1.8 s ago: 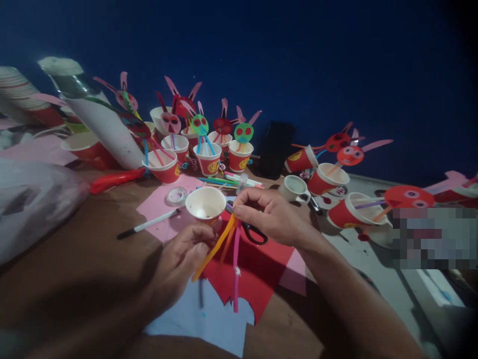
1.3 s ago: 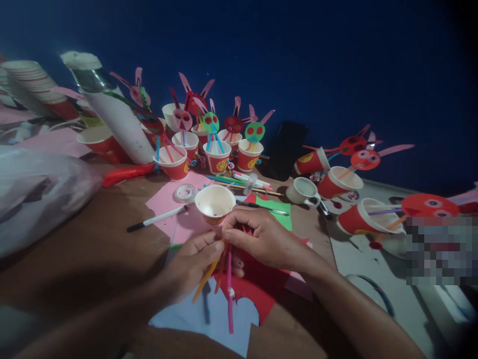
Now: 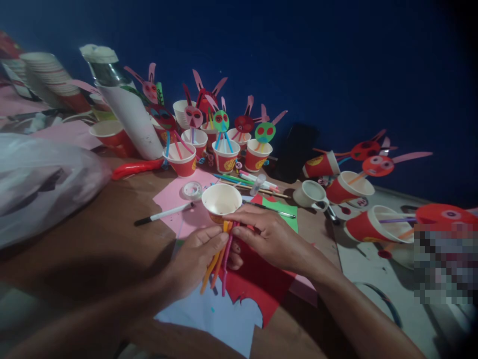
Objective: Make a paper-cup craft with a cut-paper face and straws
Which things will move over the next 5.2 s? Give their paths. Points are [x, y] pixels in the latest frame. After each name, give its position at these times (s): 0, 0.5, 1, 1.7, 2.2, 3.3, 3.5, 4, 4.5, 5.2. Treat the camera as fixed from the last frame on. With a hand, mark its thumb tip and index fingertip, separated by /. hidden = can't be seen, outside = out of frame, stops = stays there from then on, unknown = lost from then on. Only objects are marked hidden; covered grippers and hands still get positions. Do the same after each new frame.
bunch of orange and pink straws: [220, 256] [218, 258] [217, 260] [214, 257] [211, 258] [161, 242] [152, 240] [147, 218] [168, 244] [182, 248]
left hand: [233, 235]/[234, 241] [231, 238]/[233, 242] [233, 235]/[231, 244] [233, 233]/[230, 243] [233, 231]/[229, 243] [170, 214]/[171, 210] [157, 211]/[158, 206] [147, 186]/[146, 185] [180, 208]/[175, 206] [191, 217]/[195, 209]
right hand: [236, 228]/[219, 218] [233, 230]/[219, 226] [233, 229]/[217, 221] [235, 234]/[213, 218] [236, 242]/[212, 214] [278, 220]/[266, 216] [277, 235]/[267, 234] [265, 233]/[256, 235] [201, 271]/[205, 271] [203, 270]/[213, 280]

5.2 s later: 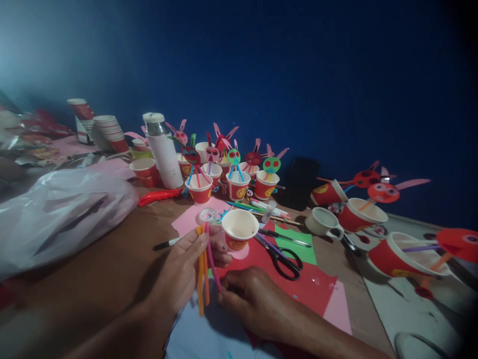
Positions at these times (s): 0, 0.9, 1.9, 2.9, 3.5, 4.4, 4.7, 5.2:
bunch of orange and pink straws: [205, 267] [204, 269] [213, 290] [216, 291] [206, 275] [187, 252] stops
left hand: [215, 234]/[217, 229] [215, 234]/[217, 230] [232, 263]/[243, 260] [232, 262]/[238, 270] [217, 244]/[220, 248] [191, 222]/[191, 220] stops
right hand: [222, 296]/[233, 309] [222, 298]/[232, 311] [237, 269]/[223, 246] [237, 265]/[223, 250] [286, 216]/[280, 197] [273, 246]/[277, 248] [283, 249]/[283, 254] [288, 245]/[285, 250]

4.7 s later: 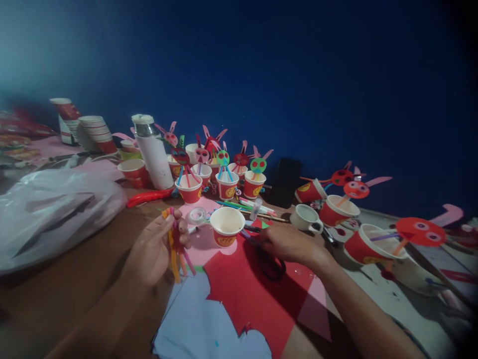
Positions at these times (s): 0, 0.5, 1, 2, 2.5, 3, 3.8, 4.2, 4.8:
bunch of orange and pink straws: [176, 246] [177, 246] [155, 236] [163, 239] [160, 237] [159, 238] [136, 259] [136, 261] [157, 219]
roll of clear tape: [197, 215] [197, 215] [197, 215] [197, 215] [197, 215] [197, 215] hidden hidden [245, 285]
left hand: [180, 219]/[180, 216] [180, 219]/[180, 217] [151, 211]/[152, 206] [162, 212]/[164, 208] [160, 212]/[161, 208] [161, 211]/[160, 208] [136, 230]/[137, 226] [139, 231]/[142, 229] [156, 195]/[159, 192]
right hand: [268, 243]/[268, 248] [272, 239]/[270, 244] [278, 240]/[278, 243] [273, 229]/[275, 233] [274, 230]/[278, 235] [254, 236]/[256, 245] [183, 227]/[187, 224] [178, 218]/[177, 214] [240, 266]/[241, 255]

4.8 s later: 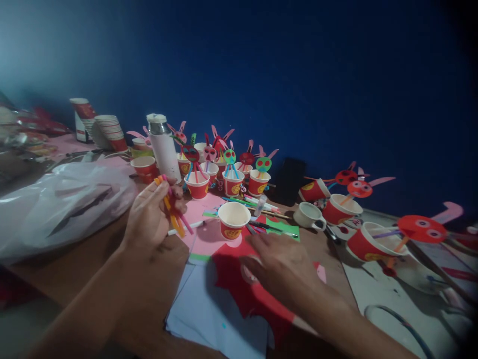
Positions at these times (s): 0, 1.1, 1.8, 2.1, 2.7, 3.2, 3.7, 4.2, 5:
bunch of orange and pink straws: [171, 207] [161, 209] [181, 221] [200, 232] [207, 258] [207, 252] [210, 249] [208, 247] [213, 243]
roll of clear tape: [249, 271] [249, 267] [249, 267] [251, 268] [242, 241] [240, 239] [243, 239] [241, 233] [241, 230]
empty red paper cup: [234, 220] [197, 201] stops
black-handled scissors: hidden hidden [251, 234] [255, 234] [258, 236] [264, 242] [261, 231] [259, 229] [257, 233]
left hand: [170, 186]/[173, 183] [160, 188]/[162, 185] [185, 198]/[186, 197] [210, 212]/[210, 212] [225, 231]/[227, 238] [218, 235]/[218, 245] [220, 239]/[221, 251] [216, 233]/[218, 243] [229, 234]/[232, 242]
right hand: [245, 254]/[247, 245] [189, 211]/[195, 178] [242, 238]/[237, 233] [257, 258]/[251, 260] [248, 242]/[248, 236] [256, 236]/[248, 230] [256, 234]/[258, 246] [257, 232]/[260, 245] [253, 229]/[257, 243]

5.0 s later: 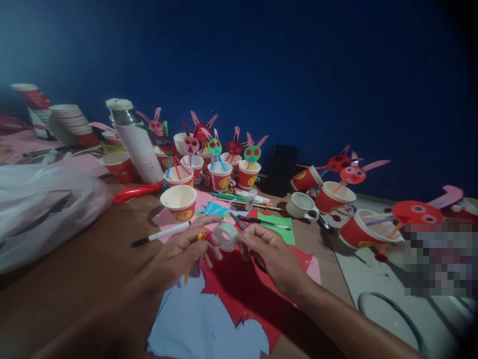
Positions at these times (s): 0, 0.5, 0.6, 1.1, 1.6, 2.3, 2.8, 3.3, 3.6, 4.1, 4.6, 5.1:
roll of clear tape: [226, 236] [222, 240] [223, 240] [223, 239] [233, 238] [227, 246] [225, 245] [224, 247] [226, 249] [226, 247] [229, 246] [232, 246]
left hand: [213, 242]/[217, 249] [210, 242]/[211, 247] [208, 240]/[211, 244] [207, 237]/[209, 245] [199, 227]/[202, 233] [207, 232]/[209, 239] [214, 242]/[209, 245] [220, 255]/[212, 251] [219, 249]/[213, 247] [215, 244]/[209, 249] stops
right hand: [241, 232]/[246, 248] [238, 238]/[241, 251] [239, 239]/[239, 249] [236, 237]/[232, 241] [235, 245]/[240, 248] [231, 251]/[239, 255] [229, 253]/[235, 256] [227, 255]/[234, 259] [226, 258]/[235, 261] [228, 257]/[237, 260] [228, 255]/[237, 259] [234, 250]/[232, 242]

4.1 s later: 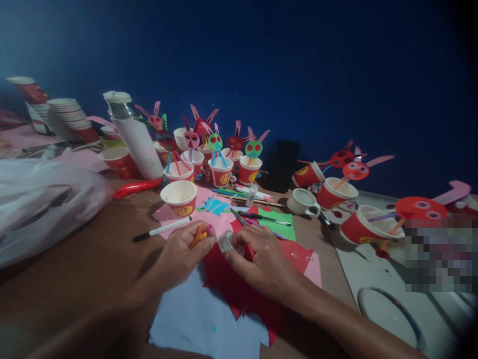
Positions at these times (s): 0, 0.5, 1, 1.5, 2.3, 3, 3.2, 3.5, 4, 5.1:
roll of clear tape: [227, 242] [230, 241] [233, 242] [232, 240] [228, 245] [233, 237] [232, 241] [231, 245] [228, 248] [225, 261]
black-handled scissors: [245, 228] [245, 228] [245, 227] [247, 230] [246, 228] [244, 227] [244, 227] [245, 227] [246, 227] [261, 240]
left hand: [215, 239]/[210, 244] [217, 239]/[210, 247] [215, 238]/[209, 245] [219, 247]/[215, 239] [216, 237]/[211, 241] [213, 236]/[209, 237] [216, 240]/[213, 232] [219, 244]/[216, 233] [217, 238]/[212, 243] [218, 244]/[212, 249]
right hand: [228, 251]/[237, 255] [229, 250]/[238, 254] [234, 245]/[232, 237] [231, 248]/[237, 241] [226, 256]/[232, 247] [232, 241]/[232, 232] [229, 248]/[233, 238] [226, 256]/[232, 243] [224, 259]/[227, 240] [224, 255]/[218, 260]

